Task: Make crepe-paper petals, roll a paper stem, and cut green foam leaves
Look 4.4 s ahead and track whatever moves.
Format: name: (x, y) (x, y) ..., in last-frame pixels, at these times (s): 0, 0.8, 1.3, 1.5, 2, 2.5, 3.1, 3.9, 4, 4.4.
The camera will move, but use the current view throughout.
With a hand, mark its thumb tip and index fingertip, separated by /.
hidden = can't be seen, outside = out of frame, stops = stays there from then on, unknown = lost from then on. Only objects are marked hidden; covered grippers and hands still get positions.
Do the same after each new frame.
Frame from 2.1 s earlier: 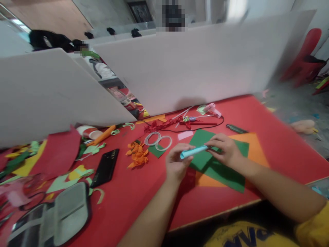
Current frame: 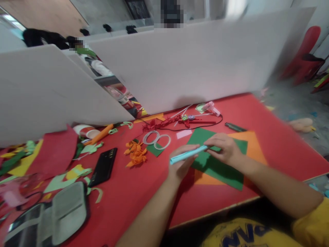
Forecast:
light blue rolled paper tube: (189, 154) (182, 158) (180, 151) (180, 150) (178, 141) (179, 142) (184, 147) (194, 154) (195, 154) (197, 150)
left hand: (197, 154)/(196, 149) (198, 154)/(198, 148) (196, 152)/(193, 147) (193, 150)/(191, 145) (178, 142)/(178, 136) (182, 143)/(180, 139) (192, 148)/(189, 142) (195, 159)/(191, 154) (196, 159)/(192, 154) (182, 157)/(191, 152)
right hand: (206, 148)/(203, 144) (207, 147)/(203, 145) (206, 149)/(203, 146) (206, 149)/(204, 142) (210, 143)/(209, 141) (209, 144)/(210, 135) (207, 145)/(205, 143) (206, 148)/(201, 145) (207, 146)/(202, 144) (211, 143)/(205, 140)

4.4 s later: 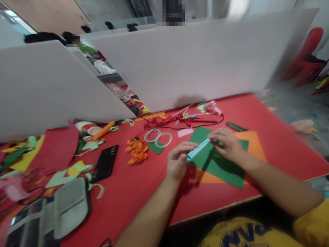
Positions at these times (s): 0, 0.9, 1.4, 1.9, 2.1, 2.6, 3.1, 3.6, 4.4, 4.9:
light blue rolled paper tube: (199, 148) (195, 144) (197, 145) (207, 148) (205, 150) (202, 146) (191, 141) (187, 141) (187, 147) (188, 143)
left hand: (184, 155)/(193, 150) (194, 148)/(191, 143) (195, 150)/(191, 145) (202, 156)/(201, 151) (202, 155)/(201, 151) (199, 150)/(197, 146) (190, 145)/(188, 140) (187, 144)/(186, 139) (195, 148)/(192, 144) (191, 144)/(190, 141)
right hand: (212, 141)/(207, 139) (212, 142)/(205, 138) (212, 143)/(205, 136) (210, 147)/(205, 147) (208, 149)/(202, 148) (210, 145)/(203, 139) (214, 139)/(209, 136) (212, 141)/(211, 137) (210, 145)/(210, 140) (209, 144)/(208, 138)

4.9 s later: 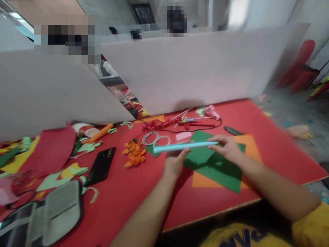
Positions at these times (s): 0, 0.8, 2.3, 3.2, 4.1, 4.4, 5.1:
light blue rolled paper tube: (186, 146) (185, 144) (184, 162) (182, 160) (185, 164) stops
red rolled paper stem: (197, 123) (197, 123) hidden (186, 140) (187, 145) (188, 144) (189, 151)
left hand: (189, 148)/(188, 145) (180, 141)/(181, 140) (187, 140)/(188, 143) (190, 143)/(188, 142) (185, 140)/(186, 148) (186, 141)/(188, 145) (188, 147)/(195, 139)
right hand: (207, 147)/(206, 142) (203, 155)/(200, 149) unknown

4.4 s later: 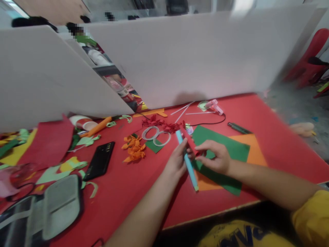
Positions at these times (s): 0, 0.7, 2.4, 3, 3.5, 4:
light blue rolled paper tube: (188, 161) (189, 163) (190, 159) (190, 159) (190, 149) (190, 149)
red rolled paper stem: (190, 141) (191, 148) (200, 142) stops
pink hot glue gun: (215, 106) (215, 106) (213, 105) (214, 104) (215, 118) (207, 127)
left hand: (188, 137)/(190, 141) (190, 144)/(197, 135) (196, 140)/(197, 144) (196, 140)/(198, 144) (186, 136)/(188, 134) (188, 137)/(185, 132)
right hand: (196, 159)/(193, 152) (195, 171)/(190, 171) (212, 110)/(213, 108) (213, 106)/(214, 106) (216, 123)/(216, 121) (209, 132)/(211, 133)

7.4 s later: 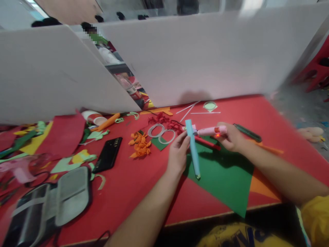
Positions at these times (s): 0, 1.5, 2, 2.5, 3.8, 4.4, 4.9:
light blue rolled paper tube: (193, 149) (191, 146) (190, 146) (190, 145) (190, 145) (189, 144) (187, 144)
left hand: (190, 136)/(189, 131) (187, 134)/(185, 130) (186, 133)/(184, 130) (186, 134)/(183, 130) (185, 133)/(182, 130) (183, 133)/(181, 130) (180, 132)/(179, 130)

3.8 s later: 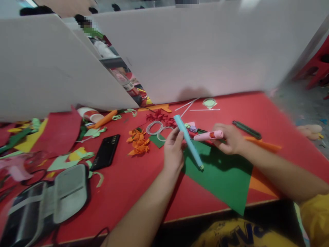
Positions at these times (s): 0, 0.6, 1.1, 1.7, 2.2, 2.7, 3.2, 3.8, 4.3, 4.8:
light blue rolled paper tube: (189, 142) (188, 142) (186, 141) (185, 141) (185, 141) (184, 140) (182, 139) (180, 138) (183, 138) (192, 139)
pink hot glue gun: (209, 136) (209, 138) (209, 140) (209, 141) (209, 140) (209, 142) (211, 140) (211, 142) (211, 130) (217, 124)
left hand: (183, 130)/(181, 127) (182, 130)/(180, 127) (179, 129)/(178, 127) (178, 129)/(177, 128) (178, 129)/(176, 128) (178, 129)/(175, 128) (174, 128)/(172, 127) (171, 128)/(170, 127) (174, 128)/(173, 127) (182, 131)/(180, 129)
right hand: (213, 141)/(213, 141) (214, 143)/(214, 142) (215, 145)/(215, 144) (215, 145)/(216, 144) (214, 143)/(216, 142) (215, 145)/(215, 144) (216, 144)/(215, 144) (215, 146)/(214, 146) (216, 136)/(214, 133) (219, 129)/(217, 126)

